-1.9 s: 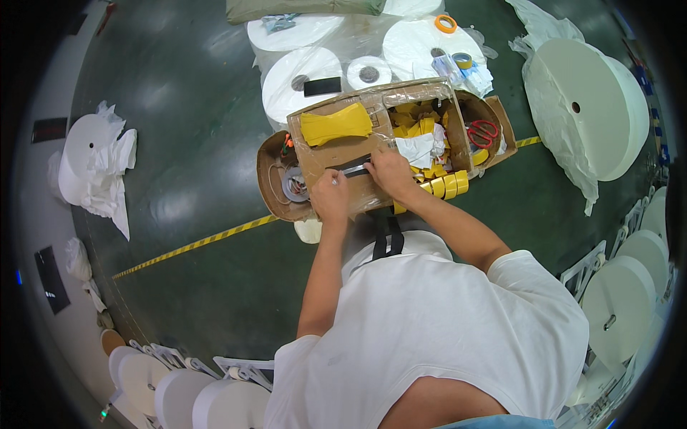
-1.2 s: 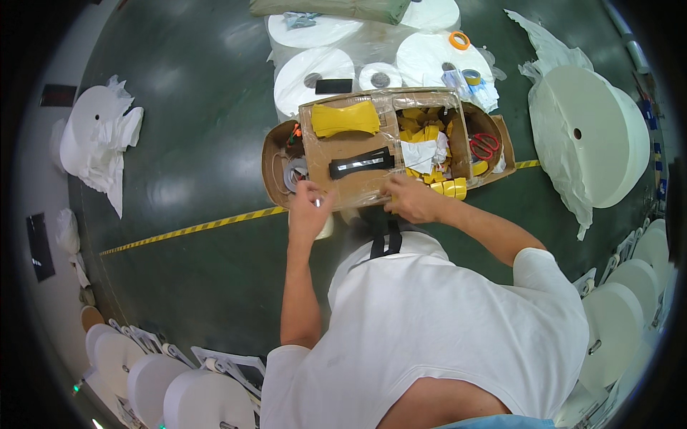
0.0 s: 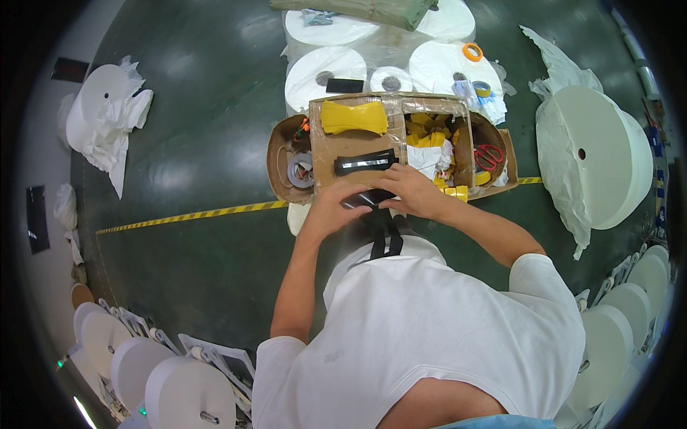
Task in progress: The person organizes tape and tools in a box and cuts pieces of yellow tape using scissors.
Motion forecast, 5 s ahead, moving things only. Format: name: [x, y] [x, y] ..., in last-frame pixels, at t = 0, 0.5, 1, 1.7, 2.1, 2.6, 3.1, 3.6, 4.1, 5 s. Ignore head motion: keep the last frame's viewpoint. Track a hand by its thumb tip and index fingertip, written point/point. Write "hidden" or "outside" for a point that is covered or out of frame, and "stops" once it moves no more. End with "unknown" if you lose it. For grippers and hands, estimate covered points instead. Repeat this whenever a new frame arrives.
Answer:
yellow and black tape strip: [368, 198] [355, 164] [364, 162] [364, 162] [364, 162] [364, 162] [364, 162] [364, 162] [364, 162] hidden
yellow and black tape strip: hidden hidden hidden hidden hidden hidden hidden hidden [399, 202] [357, 162]
left hand: [369, 211]/[365, 188] [348, 195]/[320, 153] [349, 195]/[343, 172] [351, 180]/[356, 188] [355, 162]/[348, 165] [353, 163]/[341, 164] [244, 197]/[232, 194] [386, 213]/[377, 187] [387, 218]/[385, 206] [352, 200]/[321, 156]
right hand: [386, 207]/[377, 186] [375, 173]/[372, 154] [365, 176]/[370, 175] [387, 181]/[387, 185] [380, 161]/[386, 161] [375, 160]/[380, 154] [420, 208]/[412, 206] [416, 222]/[416, 217] [416, 207]/[415, 200] [377, 172]/[377, 158]

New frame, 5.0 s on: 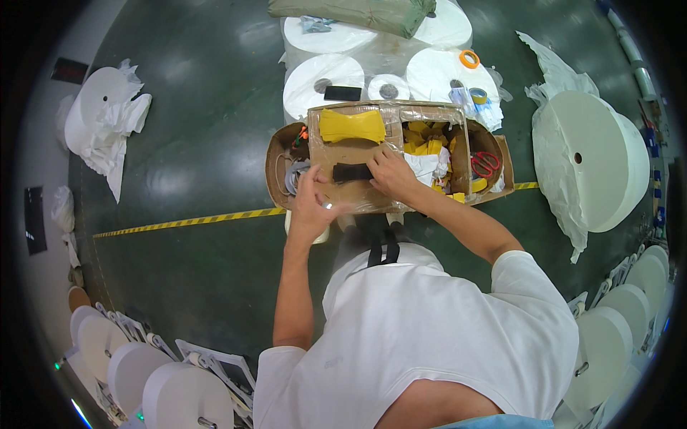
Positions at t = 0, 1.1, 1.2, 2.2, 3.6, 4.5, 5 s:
yellow and black tape strip: hidden hidden hidden hidden [376, 205] [366, 170] [366, 170]
left hand: [350, 209]/[319, 166] [333, 195]/[342, 203] [345, 201]/[353, 210] [350, 174]/[338, 177] [375, 206]/[367, 194] [373, 228]/[354, 171] [350, 201]/[350, 212]
right hand: [374, 181]/[374, 167] [397, 203]/[396, 211] [394, 204]/[393, 212] [375, 169]/[383, 165] [382, 214]/[379, 195] [366, 199]/[363, 192] [386, 181]/[385, 184]

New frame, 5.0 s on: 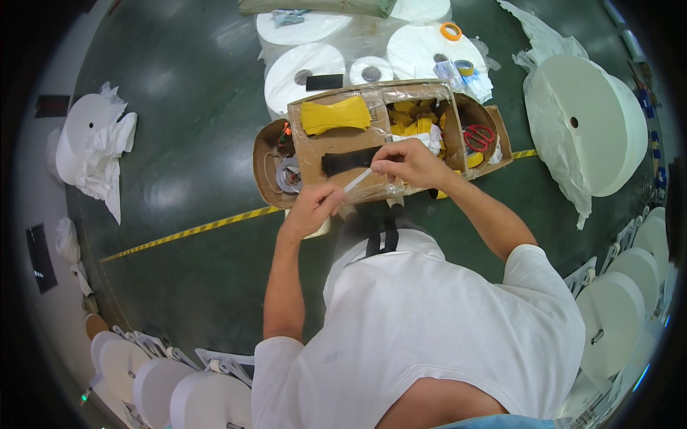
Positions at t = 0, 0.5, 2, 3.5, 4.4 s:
yellow and black tape strip: hidden hidden hidden [358, 186] [346, 157]
left hand: [342, 193]/[343, 203] [342, 194]/[349, 193] [332, 165]/[320, 169] [352, 196]/[342, 179] [364, 222]/[332, 151]
right hand: [376, 168]/[376, 171] [379, 183]/[378, 189] [392, 156]/[396, 148] [372, 195]/[368, 176] [335, 196]/[332, 180]

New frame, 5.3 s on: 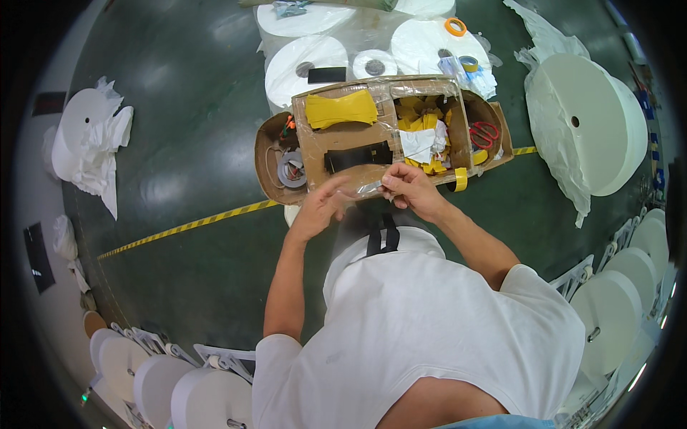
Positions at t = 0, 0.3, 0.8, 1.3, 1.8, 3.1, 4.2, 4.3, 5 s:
yellow and black tape strip: [460, 179] [460, 179] [460, 179] [460, 179] [460, 179] hidden [346, 151] [343, 151] [355, 153]
left hand: [339, 188]/[349, 187] [338, 169]/[340, 175] [341, 159]/[336, 160] [342, 152]/[334, 154] [341, 150]/[333, 152] [403, 247]/[396, 239] [344, 174]/[313, 156] [345, 177]/[317, 160] [356, 201]/[336, 179]
right hand: [386, 177]/[386, 181] [369, 161]/[371, 167] [368, 155]/[374, 155] [365, 155]/[371, 155] [365, 154]/[369, 150] [460, 188]/[453, 185] [367, 159]/[368, 147] [365, 157]/[366, 146] [360, 176]/[361, 176]

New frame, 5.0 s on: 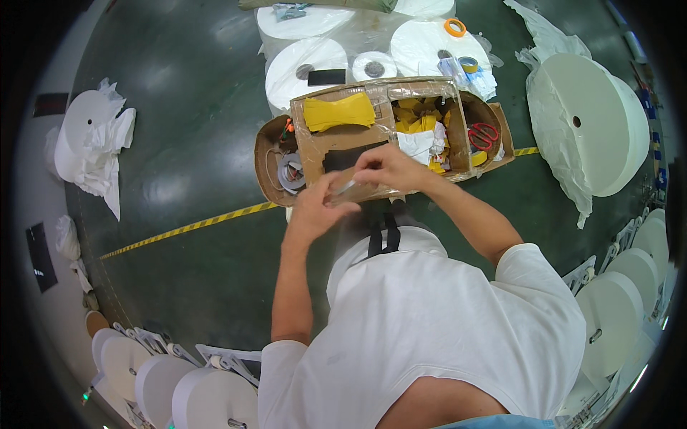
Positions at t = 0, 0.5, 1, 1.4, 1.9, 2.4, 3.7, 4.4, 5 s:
red-handled scissors: [483, 136] [483, 136] [483, 136] [483, 136] [483, 136] [483, 136] [483, 136] [483, 136] [510, 151]
stack of black-backed tape strips: [349, 158] [349, 158] [349, 158] [349, 158] [361, 154] [357, 155] [330, 115] hidden hidden
left hand: [354, 203]/[335, 181] [333, 193]/[344, 194] [342, 161]/[332, 168] [344, 158]/[333, 166] [328, 164]/[311, 160] [340, 153]/[328, 146] [317, 152]/[303, 139] [279, 136]/[275, 127] [471, 158]/[477, 151]
right hand: [358, 178]/[360, 178] [384, 181]/[385, 186] [363, 154]/[373, 152] [364, 155]/[374, 153] [384, 146]/[391, 137] [374, 146]/[382, 137] [345, 131]/[334, 112] [374, 115]/[382, 96] [452, 124]/[450, 122]

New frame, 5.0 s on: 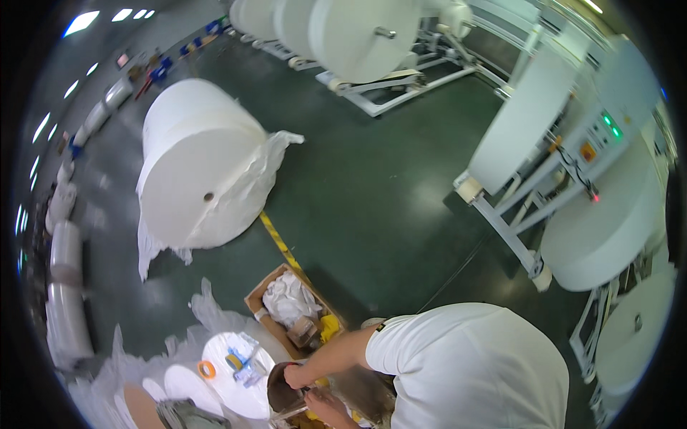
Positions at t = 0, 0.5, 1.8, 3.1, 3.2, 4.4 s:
red-handled scissors: [295, 351] [294, 336] outside [413, 412] [421, 416] outside
yellow tape roll: [317, 363] [316, 361] outside [451, 421] [454, 422] outside
left hand: [324, 385]/[314, 379] [325, 357]/[308, 366] outside [444, 428]/[439, 428] [447, 428]/[442, 428] outside
right hand: [299, 375]/[298, 373] [295, 347]/[285, 343] outside [427, 426]/[405, 410] [438, 427]/[415, 413] outside

